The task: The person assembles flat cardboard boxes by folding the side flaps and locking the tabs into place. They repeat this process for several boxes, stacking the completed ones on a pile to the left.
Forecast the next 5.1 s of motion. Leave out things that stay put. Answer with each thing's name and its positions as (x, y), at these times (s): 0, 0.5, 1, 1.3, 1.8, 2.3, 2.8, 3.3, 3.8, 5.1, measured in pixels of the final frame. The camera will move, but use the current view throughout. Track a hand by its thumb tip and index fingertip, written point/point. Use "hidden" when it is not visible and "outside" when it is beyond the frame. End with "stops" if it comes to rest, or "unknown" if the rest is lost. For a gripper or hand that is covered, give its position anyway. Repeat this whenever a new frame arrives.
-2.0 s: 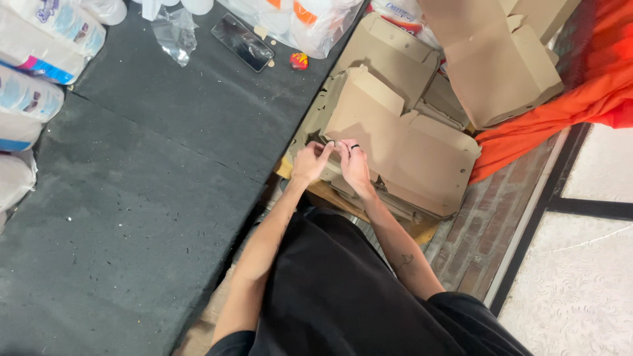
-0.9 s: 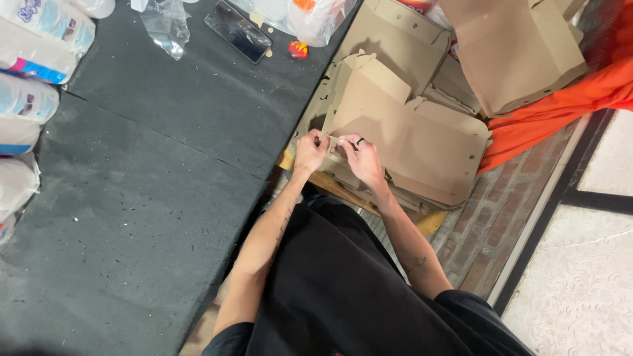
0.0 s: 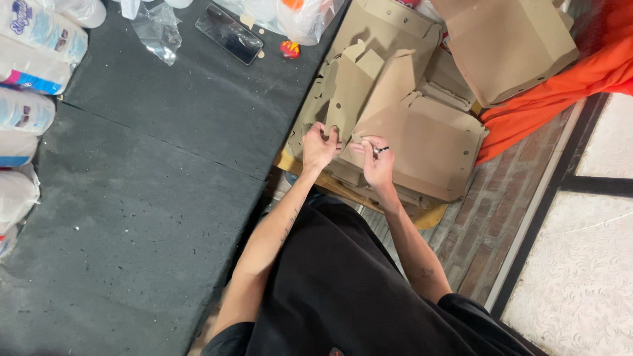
brown cardboard box: (410, 127) (436, 116) (517, 97) (355, 129) (156, 271) (124, 242) (132, 229) (129, 222) (145, 192) (141, 192)
left hand: (337, 128)/(334, 137) (340, 135)/(318, 128) (332, 148)/(316, 138) (357, 193)/(344, 149) (252, 226)/(235, 214) (229, 260)/(224, 257) (182, 246)/(183, 244) (187, 230)/(179, 236) (218, 241)/(185, 237) (175, 285)/(165, 292)
right hand: (365, 141)/(362, 138) (461, 132)/(460, 128) (575, 140)/(558, 138) (342, 245)/(340, 253) outside (219, 258)/(180, 247) (193, 214)/(192, 211) (190, 222)/(183, 219) (197, 189)/(200, 195) (180, 244)/(195, 235)

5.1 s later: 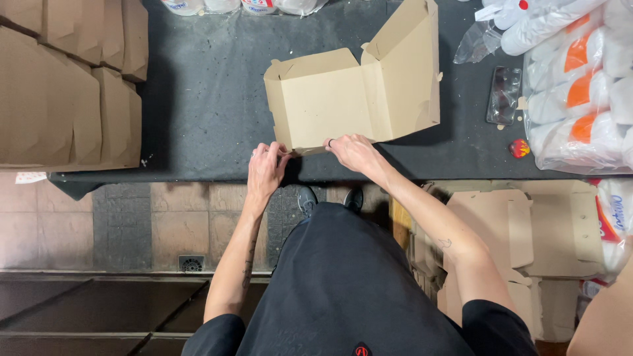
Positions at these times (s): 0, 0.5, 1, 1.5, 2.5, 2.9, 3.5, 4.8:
brown cardboard box: (364, 99) (365, 100) (367, 97) (373, 105) (319, 101) (326, 103) (320, 101) (333, 106)
left hand: (290, 157)/(283, 153) (297, 157)/(291, 153) (301, 164)/(298, 147) (336, 202)/(334, 198) (345, 160)/(338, 153) (347, 153)/(343, 150) (339, 161)/(344, 147) (310, 157)/(312, 154)
right hand: (329, 146)/(338, 154) (314, 152)/(321, 156) (322, 155)/(315, 142) (357, 176)/(382, 161) (377, 202)/(384, 173) (390, 169)/(392, 167) (381, 165)/(382, 150) (333, 153)/(337, 153)

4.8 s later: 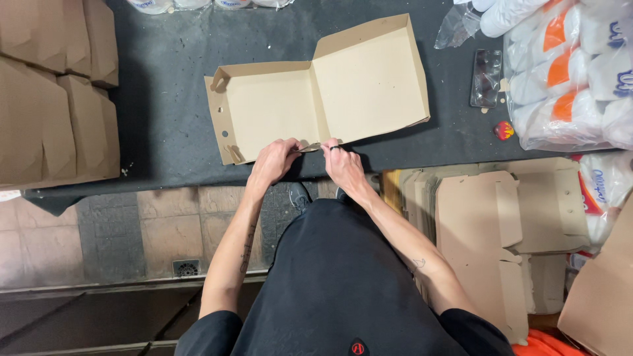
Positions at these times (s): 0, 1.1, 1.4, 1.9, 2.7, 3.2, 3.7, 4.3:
brown cardboard box: (318, 101) (325, 80) (321, 72) (331, 68) (323, 69) stops
left hand: (299, 155)/(301, 152) (282, 176)/(289, 174) (334, 170)/(339, 167) (347, 153)/(343, 156) (277, 158)/(280, 156) (276, 160)/(281, 159) (277, 154)/(280, 154) (276, 152)/(280, 152)
right hand: (322, 149)/(327, 149) (334, 137)/(342, 130) (344, 168)/(344, 161) (364, 159)/(365, 157) (347, 156)/(347, 156) (325, 158)/(327, 157) (303, 160)/(311, 162) (294, 167)/(293, 153)

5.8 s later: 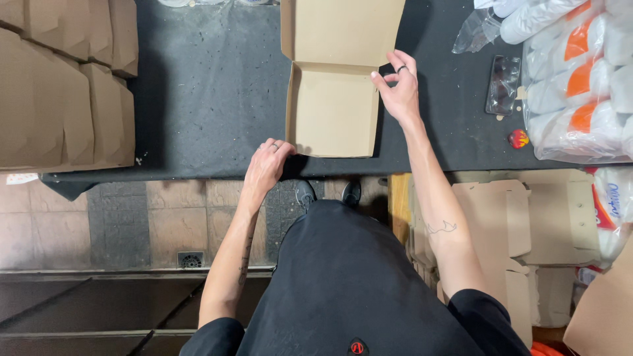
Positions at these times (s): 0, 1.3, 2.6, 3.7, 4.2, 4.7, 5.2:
brown cardboard box: (336, 69) (331, 112) outside hidden hidden hidden hidden
flat brown cardboard box blank: (494, 259) (494, 259) (494, 259) (494, 259) (494, 259) (494, 271) (515, 289)
left hand: (285, 152)/(290, 154) (288, 145)/(273, 129) outside (359, 167)/(359, 168) (371, 168)/(368, 167) stops
right hand: (374, 73)/(390, 54) (358, 150)/(366, 143) (325, 166)/(325, 168) (437, 203)/(445, 211) (448, 224)/(462, 221) (457, 209)/(457, 207) (506, 257)/(505, 252)

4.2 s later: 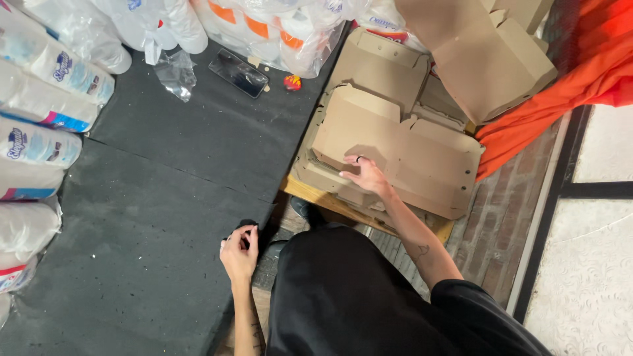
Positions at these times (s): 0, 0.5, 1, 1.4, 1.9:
flat brown cardboard box blank: (399, 151) (399, 150) (418, 146) (466, 111) (256, 178)
right hand: (340, 175)/(344, 160) (332, 160)/(332, 156) (385, 148)/(381, 145) (490, 170)/(500, 161) (276, 307)/(268, 314)

